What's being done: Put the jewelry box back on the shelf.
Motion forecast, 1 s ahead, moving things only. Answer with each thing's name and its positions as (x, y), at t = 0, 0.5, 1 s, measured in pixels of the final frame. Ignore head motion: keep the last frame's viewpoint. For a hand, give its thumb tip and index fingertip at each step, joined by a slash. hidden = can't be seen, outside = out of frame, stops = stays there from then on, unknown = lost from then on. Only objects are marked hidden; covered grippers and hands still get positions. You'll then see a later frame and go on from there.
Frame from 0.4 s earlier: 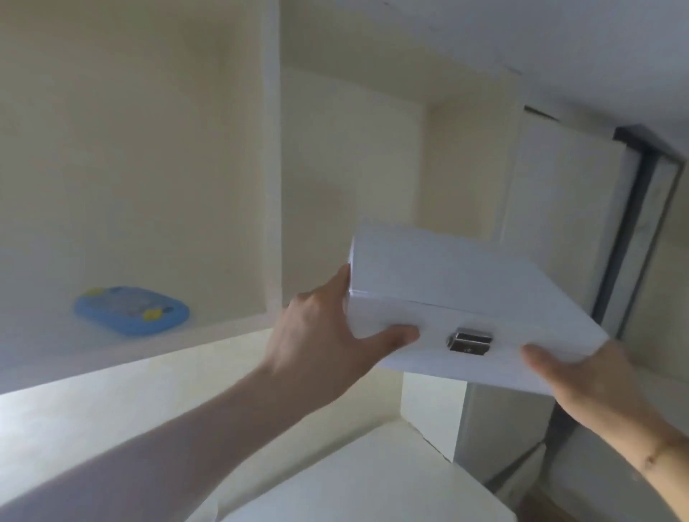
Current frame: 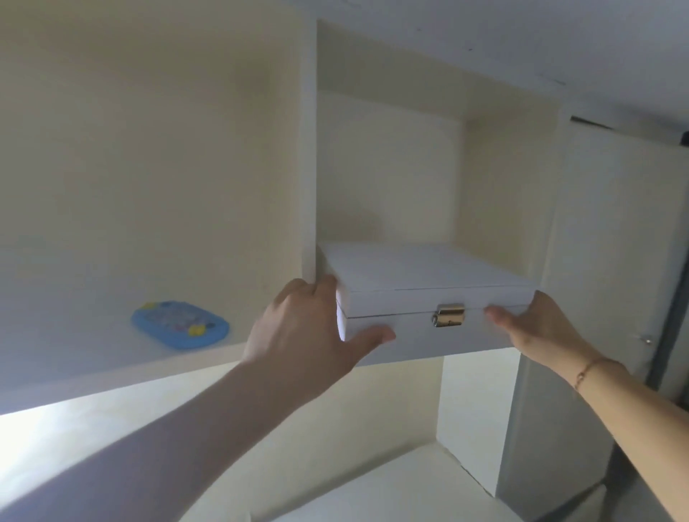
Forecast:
white jewelry box with metal clasp: (428, 300) (397, 282) (382, 273)
left hand: (393, 330)/(345, 297) (370, 311)/(364, 276) (343, 300)/(342, 277)
right hand: (474, 307)/(479, 299) (446, 280)/(447, 281) (423, 273)/(447, 299)

